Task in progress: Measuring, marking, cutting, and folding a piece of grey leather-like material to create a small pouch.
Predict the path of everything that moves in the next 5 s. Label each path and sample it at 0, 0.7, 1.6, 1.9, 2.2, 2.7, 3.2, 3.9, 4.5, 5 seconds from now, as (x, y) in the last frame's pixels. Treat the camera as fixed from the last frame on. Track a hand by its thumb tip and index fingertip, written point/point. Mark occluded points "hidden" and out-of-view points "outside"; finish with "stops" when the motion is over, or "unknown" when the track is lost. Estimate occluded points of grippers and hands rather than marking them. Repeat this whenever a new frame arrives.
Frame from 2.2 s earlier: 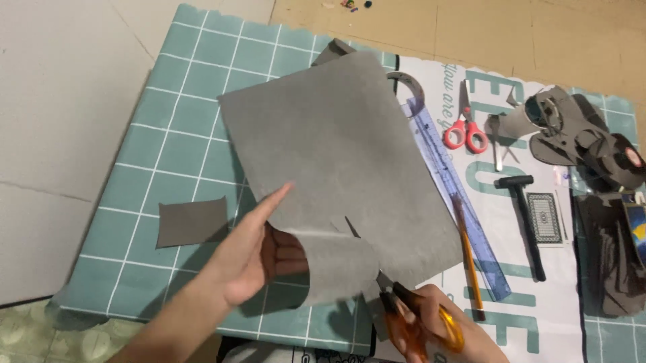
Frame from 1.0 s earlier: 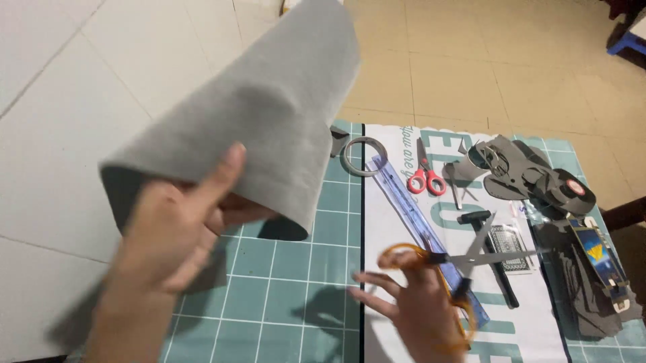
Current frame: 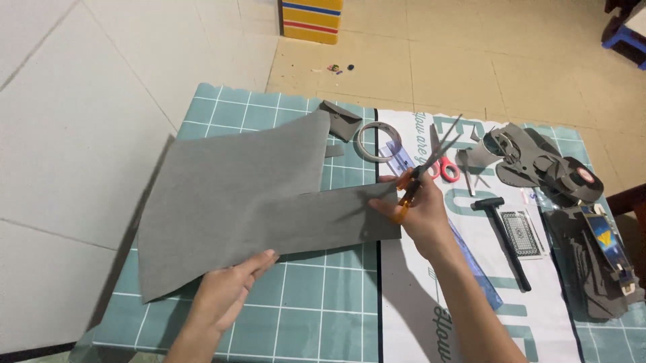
large grey leather-like sheet: (242, 207) (244, 200) (249, 199) (250, 197) (252, 199) (247, 195) stops
orange-handled scissors: (417, 176) (412, 183) (401, 183) (410, 177) (417, 169) (462, 250) (450, 265) (437, 281) (428, 261) (428, 261)
left hand: (272, 251)/(271, 247) (175, 230)/(145, 219) (292, 286)/(295, 280) (280, 264)/(299, 260) (280, 253)/(289, 253) (291, 253)/(298, 250) (313, 254)/(315, 246) (311, 309)/(308, 273) (348, 270)/(349, 239) (333, 272)/(339, 240)
right hand: (372, 201)/(406, 189) (375, 215)/(403, 200) (385, 213)/(408, 201) (394, 209)/(412, 188) (416, 197)/(425, 190) (418, 273)/(421, 275) unknown

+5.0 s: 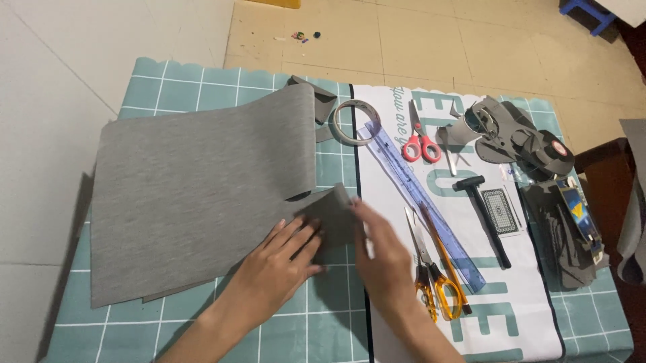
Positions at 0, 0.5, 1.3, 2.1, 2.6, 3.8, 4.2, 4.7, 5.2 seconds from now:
small grey leather rectangle: (176, 291) (176, 291) (176, 291) (176, 291) (176, 291) hidden (170, 294) (174, 281) (278, 329)
left hand: (318, 271)/(322, 236) (280, 251)/(311, 224) (279, 253)/(308, 227) (279, 250)/(308, 227) (272, 249)/(313, 225) (228, 295)/(238, 267) (222, 321)/(212, 291) (232, 318)/(211, 278) (261, 348)/(266, 347)
right hand: (357, 232)/(354, 205) (325, 252)/(314, 218) (324, 262)/(318, 223) stops

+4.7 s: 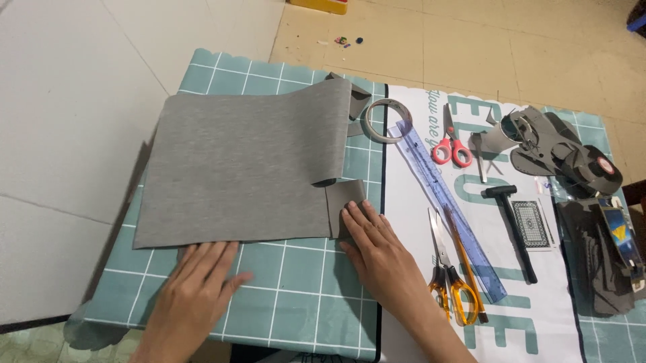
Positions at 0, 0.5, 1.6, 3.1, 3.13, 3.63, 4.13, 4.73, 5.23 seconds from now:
orange-handled scissors: (444, 267) (444, 267) (444, 267) (445, 268) (445, 268) (447, 271) (351, 305) (330, 268) (322, 266)
small grey leather rectangle: (205, 244) (291, 303) (356, 225) hidden hidden hidden hidden hidden hidden
left hand: (251, 286)/(236, 247) (274, 315)/(279, 316) (343, 231)/(353, 207) (300, 240)/(309, 215) (300, 240)/(309, 216) (286, 237)/(308, 224) (290, 235)/(305, 231) (299, 229)/(304, 227) (303, 228)/(308, 224)
right hand: (342, 248)/(342, 211) (342, 246)/(341, 209) (362, 236)/(357, 210) (439, 291)/(456, 276) (443, 297)/(460, 278) (457, 303)/(465, 306) (360, 322)/(350, 337) (325, 275)/(327, 310) (313, 273)/(318, 306)

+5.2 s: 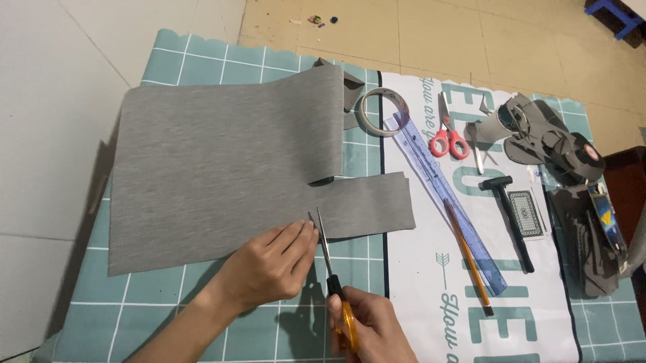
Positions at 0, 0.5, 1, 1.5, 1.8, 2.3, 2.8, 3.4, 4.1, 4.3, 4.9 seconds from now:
orange-handled scissors: (332, 279) (334, 280) (336, 279) (333, 279) (332, 278) (332, 279) (333, 272) (333, 263) (334, 257) stops
left hand: (308, 240)/(314, 236) (310, 240)/(314, 238) (310, 245)/(319, 240) (309, 245)/(318, 240) (307, 244)/(318, 238) (307, 246)/(319, 239) (307, 247)/(319, 241) (316, 254)/(324, 244) (318, 259)/(326, 249) stops
right hand: (323, 289)/(330, 322) (323, 292)/(344, 319) (326, 290)/(337, 323) (322, 289)/(335, 323) (323, 292)/(342, 322) (323, 297)/(341, 323) (323, 287)/(337, 317) (324, 276)/(335, 307) (327, 274)/(340, 300) (326, 274)/(342, 300) (327, 268)/(339, 296)

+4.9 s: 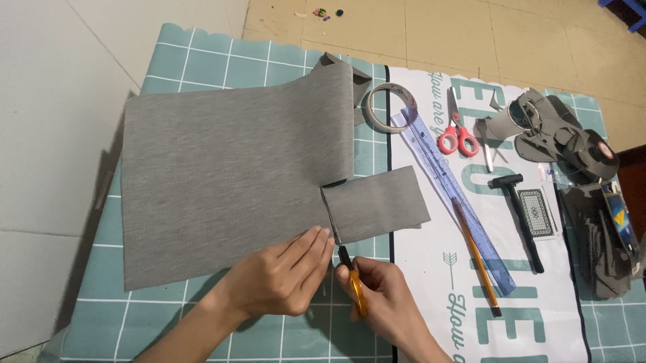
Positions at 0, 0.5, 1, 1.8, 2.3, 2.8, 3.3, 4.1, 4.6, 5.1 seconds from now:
large grey leather-like sheet: (234, 174) (235, 174) (234, 178) (233, 154) (249, 130) (242, 125) (261, 159) (210, 24) (233, 129) (241, 125)
orange-handled scissors: (342, 250) (343, 252) (459, 293) (566, 316) stops
left hand: (327, 257)/(333, 246) (328, 255)/(333, 246) (323, 240)/(325, 234) (311, 230)/(286, 164) (318, 201)/(315, 143) (290, 112)/(310, 59) (216, 173)/(150, 132) (117, 53)/(97, 35) (200, 146)/(160, 117) (255, 149)/(217, 104)
right hand: (334, 266)/(346, 293) (333, 269)/(356, 294) (451, 321)/(459, 318) (433, 232)/(451, 216) (425, 230)/(436, 224) (435, 218)/(440, 210) (431, 225)/(424, 222) (429, 227)/(422, 223) (426, 226)/(418, 219) (446, 215)/(439, 197)

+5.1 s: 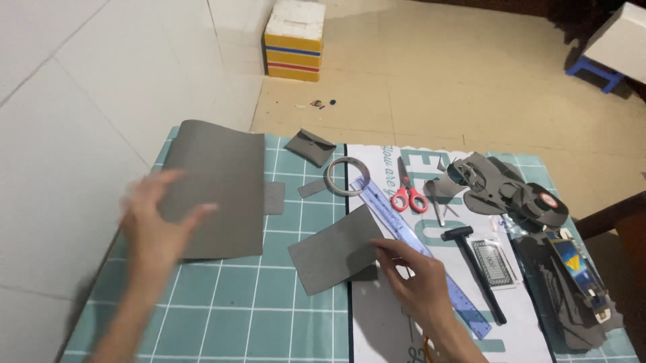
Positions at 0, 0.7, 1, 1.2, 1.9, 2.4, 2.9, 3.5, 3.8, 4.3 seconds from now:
orange-handled scissors: (426, 341) (426, 341) (426, 341) (426, 341) (426, 341) (426, 341) (426, 341) (430, 309) (428, 308) (420, 307)
larger grey leather rectangle: (336, 249) (344, 234) (345, 228) (343, 221) (315, 212) (311, 212) (312, 214) (313, 211) (319, 223) (302, 220)
orange pencil: hidden hidden hidden hidden hidden (424, 273) (437, 293) (436, 288) stops
left hand: (220, 210)/(193, 180) (330, 226)/(343, 229) (330, 241)/(332, 225) (325, 237)/(329, 218) (323, 235)/(332, 239) (322, 241)/(334, 242) (315, 251)/(332, 247) (308, 249)/(298, 264) (319, 229)/(312, 244) (301, 214)/(298, 223)
right hand: (380, 258)/(373, 243) (393, 236)/(395, 208) (393, 238)/(394, 228) (394, 242)/(396, 223) (394, 239)/(394, 214) (431, 299)/(431, 286) (444, 345)/(459, 328) (444, 339)/(453, 317) (433, 335)/(437, 318) (440, 326)/(448, 313)

